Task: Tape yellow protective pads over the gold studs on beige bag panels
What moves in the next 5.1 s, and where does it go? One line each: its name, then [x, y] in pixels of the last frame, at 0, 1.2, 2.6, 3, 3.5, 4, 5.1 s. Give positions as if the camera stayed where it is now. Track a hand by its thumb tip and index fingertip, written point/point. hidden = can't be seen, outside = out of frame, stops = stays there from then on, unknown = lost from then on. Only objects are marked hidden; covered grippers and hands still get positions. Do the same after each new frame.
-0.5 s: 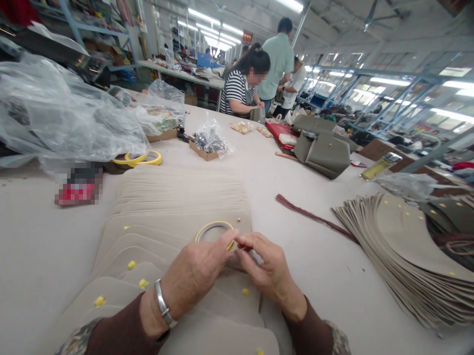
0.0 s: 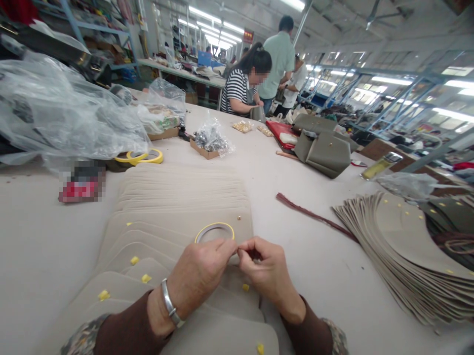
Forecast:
yellow tape roll: [215, 241] [209, 236] [212, 238] [212, 235] [209, 233] [193, 215] [208, 232]
left hand: [231, 253]/[232, 260] [225, 250]/[225, 257] [225, 248]/[231, 256] [226, 251]/[228, 258] [224, 253]/[226, 255] [208, 229]/[211, 230] [223, 248]/[228, 243]
right hand: [243, 251]/[238, 254] [247, 245]/[247, 243] [243, 250]/[235, 253] [244, 232]/[243, 236] [240, 228]/[237, 230] [241, 231]/[236, 232] [236, 245]/[228, 252]

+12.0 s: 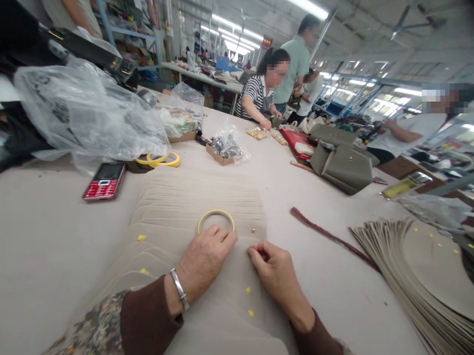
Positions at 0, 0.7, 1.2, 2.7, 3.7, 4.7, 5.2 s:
yellow tape roll: [216, 227] [214, 227] [214, 230] [228, 249] [224, 253] hidden [231, 248]
left hand: [229, 247]/[230, 249] [219, 245]/[230, 246] [228, 246]/[238, 245] [241, 266]/[243, 271] [240, 275]/[238, 282] unknown
right hand: [253, 250]/[249, 256] [252, 253]/[247, 256] [260, 259]/[251, 260] [260, 255]/[258, 258] [257, 282]/[252, 285] [257, 280]/[252, 284] [257, 270]/[249, 276]

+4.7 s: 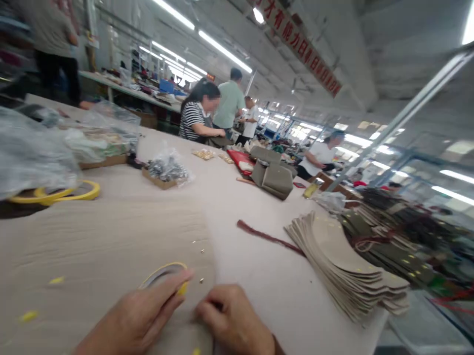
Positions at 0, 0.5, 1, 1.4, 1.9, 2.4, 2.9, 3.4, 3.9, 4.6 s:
yellow tape roll: hidden [168, 286] [169, 289] [160, 284] [161, 282] [152, 267] [154, 267] [167, 285] [167, 289] [165, 284]
right hand: [202, 312]/[197, 319] [198, 300]/[188, 310] [197, 286]/[199, 295] [203, 282]/[204, 291] [204, 284]/[202, 292] [207, 286]/[204, 290] [205, 305]/[200, 315] [197, 298]/[187, 300] [198, 298]/[194, 305] [209, 292]/[210, 298]

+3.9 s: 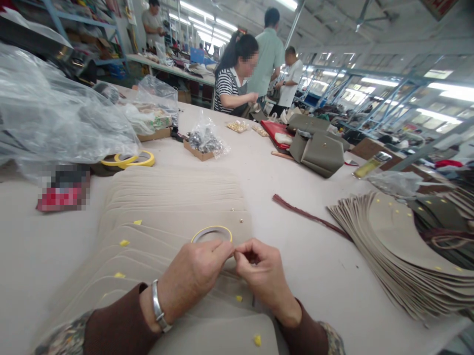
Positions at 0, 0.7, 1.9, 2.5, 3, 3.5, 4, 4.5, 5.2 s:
yellow tape roll: [212, 243] [209, 238] [214, 235] [214, 240] [210, 234] [208, 232] [207, 233] [191, 219] [212, 235]
left hand: [226, 254]/[227, 263] [223, 255]/[222, 261] [224, 253]/[232, 251] [228, 256]/[229, 258] [223, 252]/[226, 258] [219, 252]/[224, 255] [217, 249]/[222, 254] [194, 231]/[209, 230] [225, 249]/[230, 241]
right hand: [238, 254]/[234, 260] [246, 252]/[247, 257] [244, 261]/[243, 271] [242, 255]/[234, 261] [246, 236]/[246, 242] [243, 235]/[239, 239] [243, 236]/[241, 241] unknown

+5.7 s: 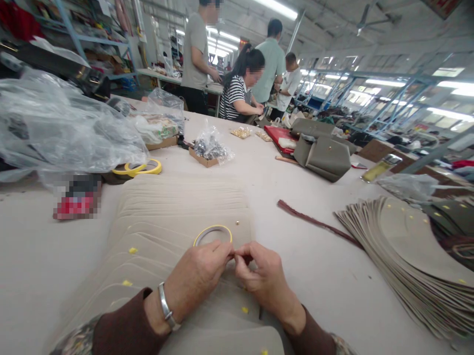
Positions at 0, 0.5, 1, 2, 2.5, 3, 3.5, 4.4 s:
thin metal cutting blade: [261, 310] [260, 309] hidden hidden hidden [241, 247] [261, 310] hidden
left hand: [227, 256]/[229, 264] [233, 261]/[233, 272] [225, 254]/[229, 257] [225, 261]/[226, 267] [223, 256]/[231, 256] [227, 258]/[236, 240] [227, 256]/[230, 263] [221, 260]/[227, 263]
right hand: [241, 256]/[236, 262] [247, 249]/[246, 254] [246, 243]/[249, 248] [247, 258]/[245, 256] [242, 262]/[237, 266] [242, 258]/[235, 253] [241, 256]/[237, 261] [242, 238]/[241, 238]

